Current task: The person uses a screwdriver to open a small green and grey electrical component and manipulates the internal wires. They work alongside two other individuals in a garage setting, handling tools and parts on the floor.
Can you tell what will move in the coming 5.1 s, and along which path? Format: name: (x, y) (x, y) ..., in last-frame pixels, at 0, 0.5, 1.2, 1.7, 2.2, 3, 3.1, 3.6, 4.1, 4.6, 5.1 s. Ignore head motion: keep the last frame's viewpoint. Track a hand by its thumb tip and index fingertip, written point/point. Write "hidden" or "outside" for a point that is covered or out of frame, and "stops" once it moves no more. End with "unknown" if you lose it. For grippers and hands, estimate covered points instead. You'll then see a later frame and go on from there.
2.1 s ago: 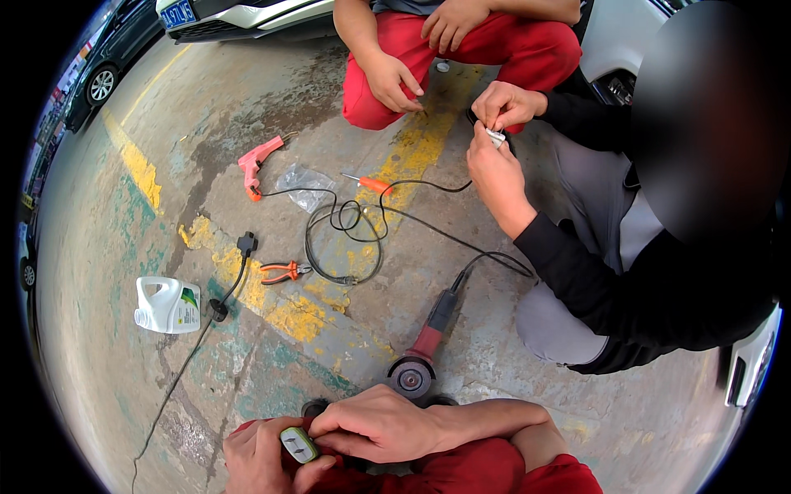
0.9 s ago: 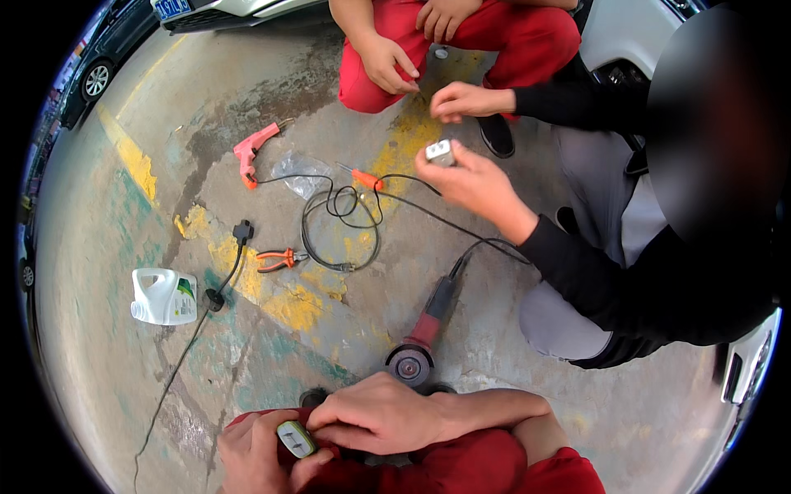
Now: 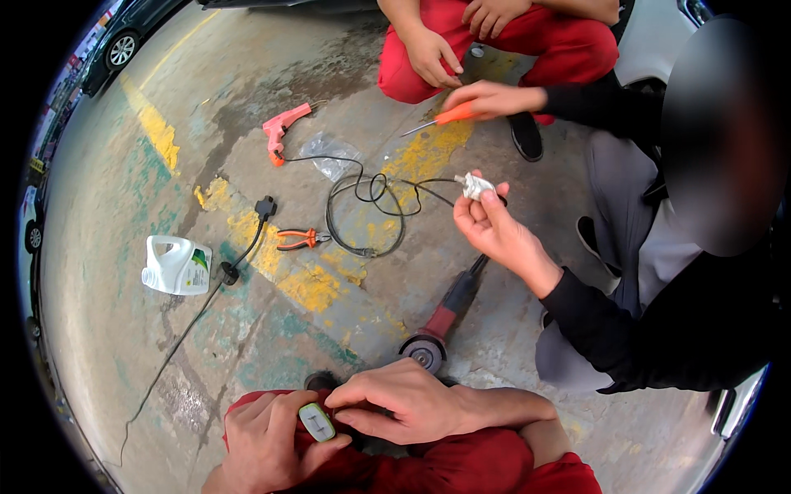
green and grey electrical plug: (316, 421) (327, 416) (376, 372) (377, 378) (330, 401) (386, 383) (369, 371) (360, 378) (356, 393) (327, 406) (318, 403)
left hand: (351, 438)/(312, 400) (335, 429)/(311, 387) (355, 405)/(332, 381) (366, 404)/(341, 382) (348, 412)/(322, 376) (358, 395)/(342, 370) (346, 392)/(327, 371) (340, 397)/(321, 371) (344, 413)/(321, 378) (341, 421)/(317, 382) (333, 418)/(313, 380)
right hand: (342, 418)/(332, 402) (343, 413)/(338, 400) (395, 349)/(394, 341) (350, 363)/(352, 355) (348, 398)/(349, 382) (397, 367)/(392, 355) (383, 360)/(380, 347) (373, 366)/(371, 354) (361, 381)/(358, 370) (343, 401)/(340, 386) (338, 399)/(337, 386)

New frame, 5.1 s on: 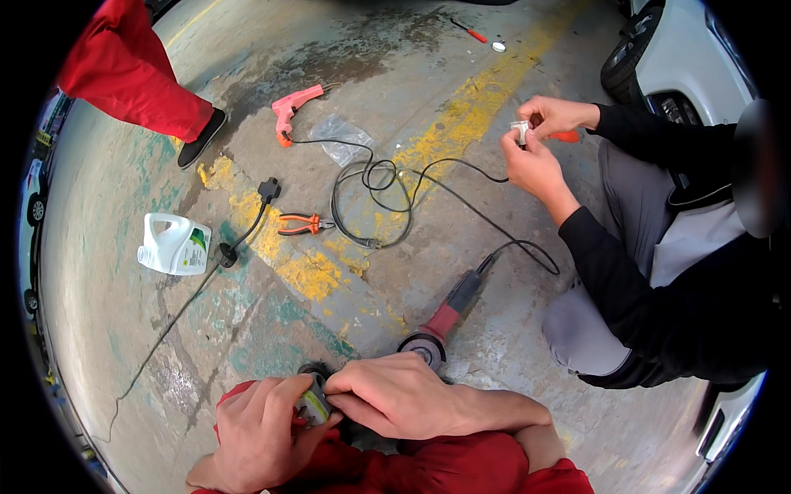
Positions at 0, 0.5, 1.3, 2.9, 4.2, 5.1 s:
green and grey electrical plug: (313, 404) (313, 404) (313, 401) (312, 393) (310, 379) (308, 383)
left hand: (328, 418)/(309, 381) (326, 416)/(310, 380) (330, 417)/(309, 382) (323, 414)/(307, 374) (324, 398)/(309, 359) (323, 401)/(307, 360)
right hand: (334, 400)/(334, 387) (335, 401)/(335, 387) (425, 177)/(474, 151) (356, 297)/(351, 256) (419, 174)/(468, 149) (356, 255)/(388, 205)

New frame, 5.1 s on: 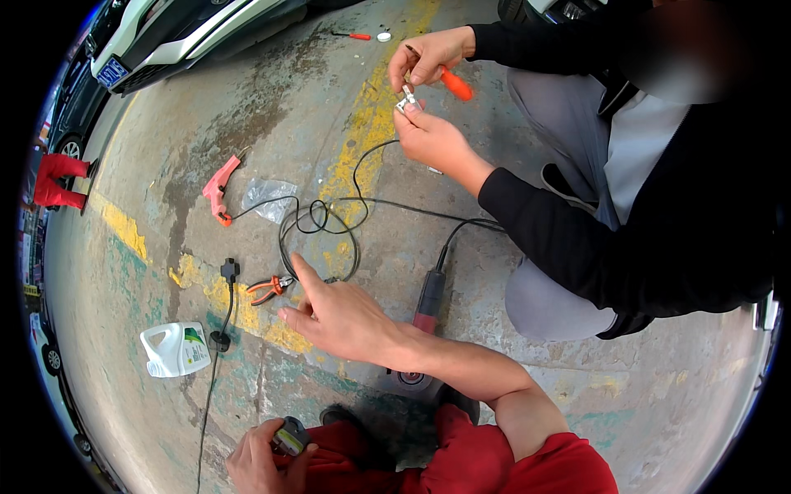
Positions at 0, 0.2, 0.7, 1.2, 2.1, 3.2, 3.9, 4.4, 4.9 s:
right hand: (288, 315)/(304, 256) (285, 321)/(299, 262) (284, 326)/(291, 269) (281, 330)/(285, 276) (278, 331)/(280, 283) (275, 342)/(273, 293) (276, 386)/(260, 333) (284, 437)/(272, 411) (286, 437)/(273, 417)

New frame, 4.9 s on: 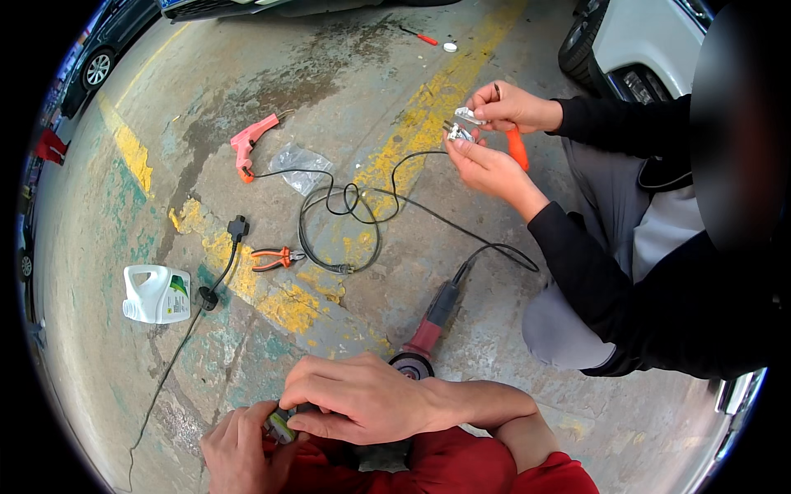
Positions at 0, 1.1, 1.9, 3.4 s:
right hand: (297, 424)/(289, 401) (297, 420)/(291, 402) (296, 427)/(292, 409) (306, 451)/(276, 395)

